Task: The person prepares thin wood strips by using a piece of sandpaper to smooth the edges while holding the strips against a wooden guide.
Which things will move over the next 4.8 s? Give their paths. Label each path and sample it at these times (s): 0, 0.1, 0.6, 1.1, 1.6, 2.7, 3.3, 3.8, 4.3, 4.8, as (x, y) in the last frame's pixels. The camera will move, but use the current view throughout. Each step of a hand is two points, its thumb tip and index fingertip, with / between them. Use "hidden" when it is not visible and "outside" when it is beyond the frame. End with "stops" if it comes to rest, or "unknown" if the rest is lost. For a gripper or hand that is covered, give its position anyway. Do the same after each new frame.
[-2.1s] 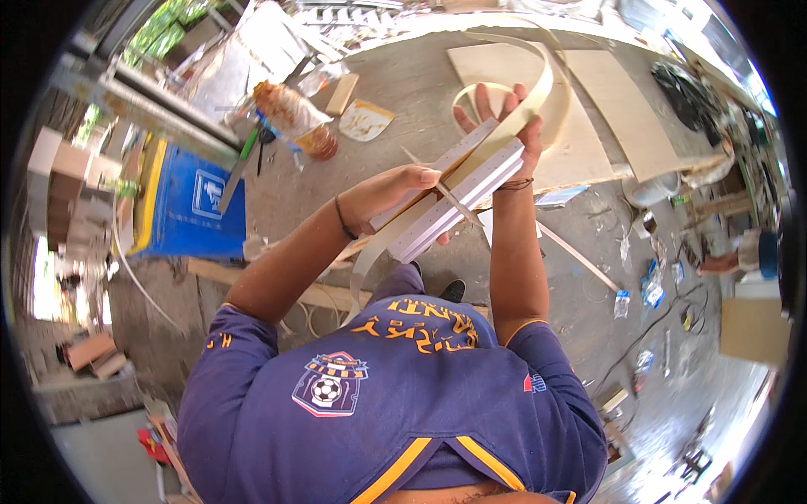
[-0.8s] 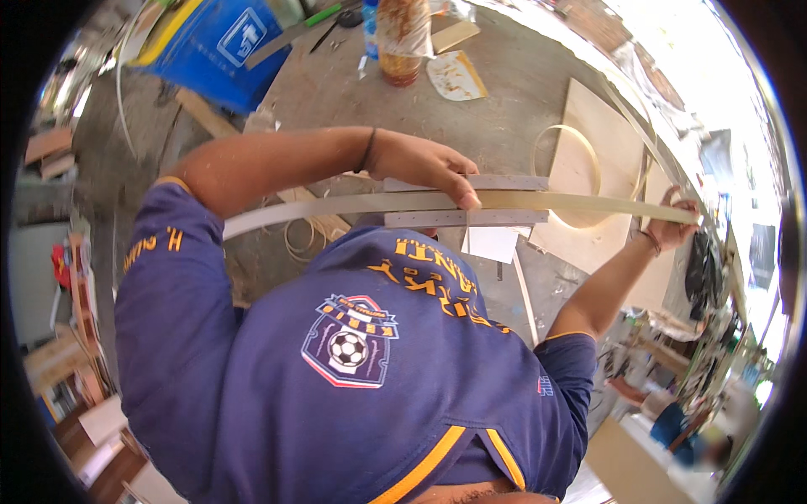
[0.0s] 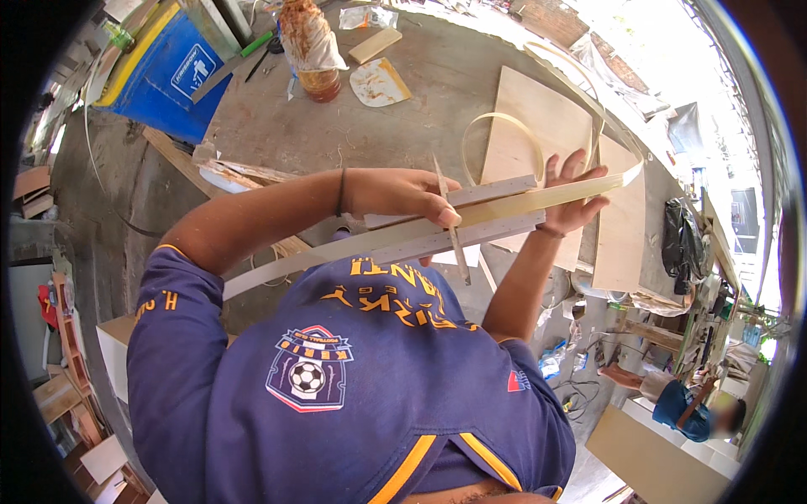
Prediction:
white wooden channel guide: (456, 217) (476, 220) (576, 289) (563, 274) (517, 262) (456, 262) (480, 255) (494, 256) (481, 239) (487, 245)
flat worn sandpaper piece: (451, 224) (477, 229) (571, 287) (562, 274) (517, 268) (466, 259) (488, 259) (499, 255) (482, 233) (489, 232)
long yellowish wood strip: (593, 186) (598, 191) (643, 287) (638, 264) (613, 235) (584, 231) (621, 236) (616, 224) (588, 155) (548, 144)
left hand: (456, 221)/(465, 215) (483, 220)/(488, 216) (581, 305)/(576, 290) (576, 277)/(561, 277) (527, 262)/(515, 263) (477, 269)/(463, 265) (500, 270)/(487, 251) (511, 265)/(502, 258) (498, 249)/(488, 238) (504, 247)/(494, 233)
right hand: (614, 204)/(609, 170) (604, 218)/(603, 181) (655, 309)/(672, 289) (657, 282)/(657, 262) (645, 247)/(639, 230) (641, 240)/(635, 227) (575, 267)/(554, 241) (558, 266)/(537, 240) (503, 257)/(484, 238) (509, 247)/(485, 234)

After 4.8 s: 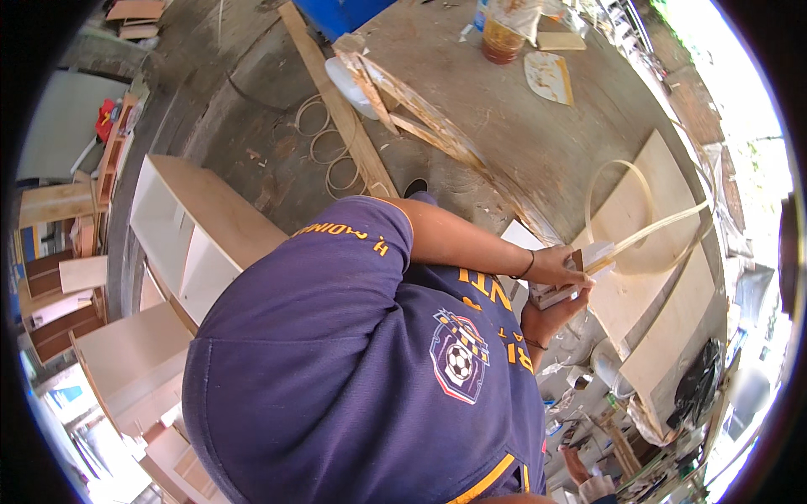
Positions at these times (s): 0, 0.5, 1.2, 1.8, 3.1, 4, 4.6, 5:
white wooden channel guide: (571, 275) (566, 254) hidden hidden (596, 230) (606, 191) (609, 178) (592, 161)
flat worn sandpaper piece: (580, 265) (574, 244) hidden hidden hidden (605, 196) (604, 181) (591, 166)
long yellowish wood strip: (668, 220) (634, 177) hidden hidden (666, 154) (687, 152) (687, 138) (673, 120)
curled pale wood strip: (328, 145) (328, 145) (328, 145) (306, 162) (179, 101) (617, 161) (533, 154) (512, 152)
left hand: (588, 286)/(581, 268) (566, 259)/(550, 238) (369, 196)/(366, 205) (354, 206)/(351, 209) (256, 58)/(264, 64) (542, 182)/(526, 188) (563, 153)/(574, 164) (594, 158)/(592, 168)
right hand: (589, 289)/(574, 264) (572, 265)/(573, 251) (513, 236)/(531, 221) (462, 236)/(476, 227) (609, 233)/(620, 212) (613, 213)/(600, 194) (614, 199)/(600, 181) (599, 176)/(586, 168)

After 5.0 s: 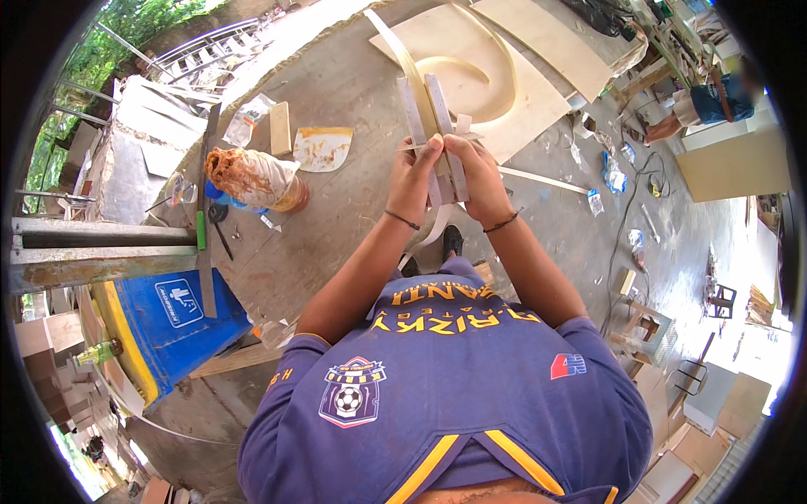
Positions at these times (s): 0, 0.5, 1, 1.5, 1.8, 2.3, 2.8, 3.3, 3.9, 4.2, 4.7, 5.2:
white wooden channel guide: (432, 139) (421, 152) (405, 140) (412, 136) (411, 140) (414, 148) (419, 153) (413, 161) (430, 169) (424, 168) (420, 174) (420, 163)
flat worn sandpaper piece: (438, 141) (424, 145) (405, 132) (420, 132) (420, 140) (422, 156) (428, 167) (423, 174) (446, 187) (439, 184) (430, 199) (419, 170)
long yellowish wood strip: (391, 40) (382, 52) (359, 60) (362, 58) (359, 62) (363, 61) (367, 65) (360, 69) (374, 71) (366, 68) (360, 71) (387, 60)
curled pale wood strip: (436, 229) (438, 245) (479, 252) (485, 284) (483, 285) (476, 274) (468, 287) (470, 277) (463, 295) (463, 294) (459, 288) (436, 267)
left hand: (435, 141)/(435, 136) (415, 141)/(425, 144) (393, 124)/(413, 127) (419, 129)/(407, 126) (421, 138)/(407, 131) (425, 154)/(405, 140) (428, 167)/(407, 145) (423, 181)/(399, 147) (461, 196)/(419, 156) (452, 193)/(411, 157) (450, 208)/(409, 163) (415, 167)/(424, 152)
right hand: (451, 139)/(436, 144) (433, 147)/(421, 157) (486, 191)/(487, 180) (464, 217)/(461, 223) (460, 212)/(457, 219) (459, 205)/(452, 214) (458, 220)/(453, 236) (464, 233)/(457, 241) (470, 233)/(470, 240) (463, 234)/(458, 241) (465, 243)/(458, 258) (471, 234)/(457, 234)

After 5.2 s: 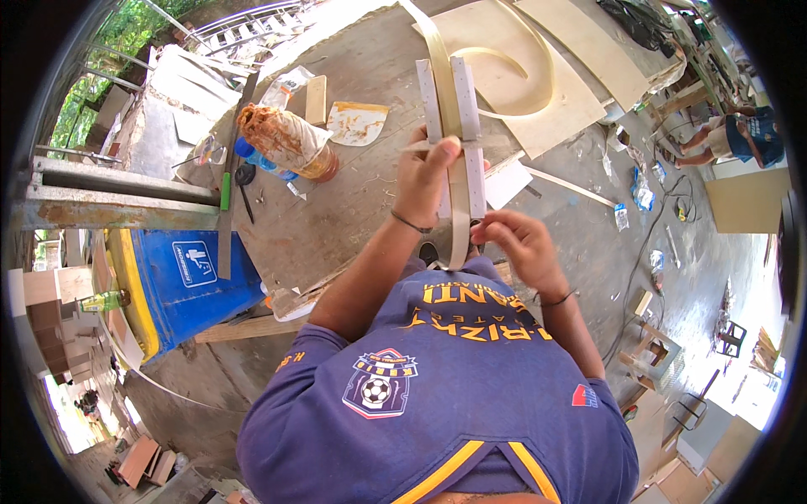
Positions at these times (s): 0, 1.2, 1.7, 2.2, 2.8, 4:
white wooden channel guide: (454, 139) (448, 208) (453, 215) (462, 227) (458, 218) (408, 197)
flat worn sandpaper piece: (451, 145) (447, 222) (453, 231) (461, 244) (455, 230) (402, 197)
long yellowish wood strip: (430, 35) (446, 86) (459, 94) (485, 101) (474, 78) (688, 193)
curled pale wood strip: (459, 239) (438, 274) (444, 277) (445, 288) (443, 277) hidden
left hand: (449, 139)/(459, 130) (451, 218)/(450, 204) (459, 227)/(450, 207) (465, 241)/(459, 221) (458, 220)/(461, 209) (390, 189)/(418, 192)
right hand: (497, 217)/(483, 217) (469, 107)/(438, 106) (478, 107)/(444, 104) (504, 74)/(473, 63) (488, 58)/(458, 52) unknown

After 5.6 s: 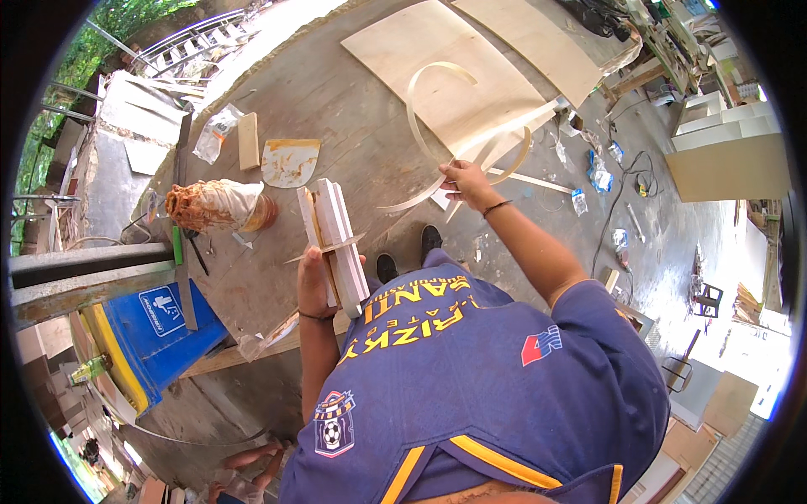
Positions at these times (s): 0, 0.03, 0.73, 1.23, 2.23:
white wooden channel guide: (334, 247) (334, 246) (328, 249) (344, 234) (449, 270)
flat worn sandpaper piece: (328, 248) (328, 247) (322, 252) (339, 236) (449, 268)
long yellowish wood strip: (448, 170) (448, 170) (457, 164) (562, 195) (607, 433)
left hand: (310, 248)/(341, 234) (310, 246)/(342, 232) (304, 253)/(336, 239) (316, 228)/(351, 224) (450, 256)/(457, 251)
right hand: (440, 165)/(445, 169) (439, 165)/(445, 169) (447, 168)/(455, 174) (576, 186)/(569, 188) (668, 461)/(663, 453)

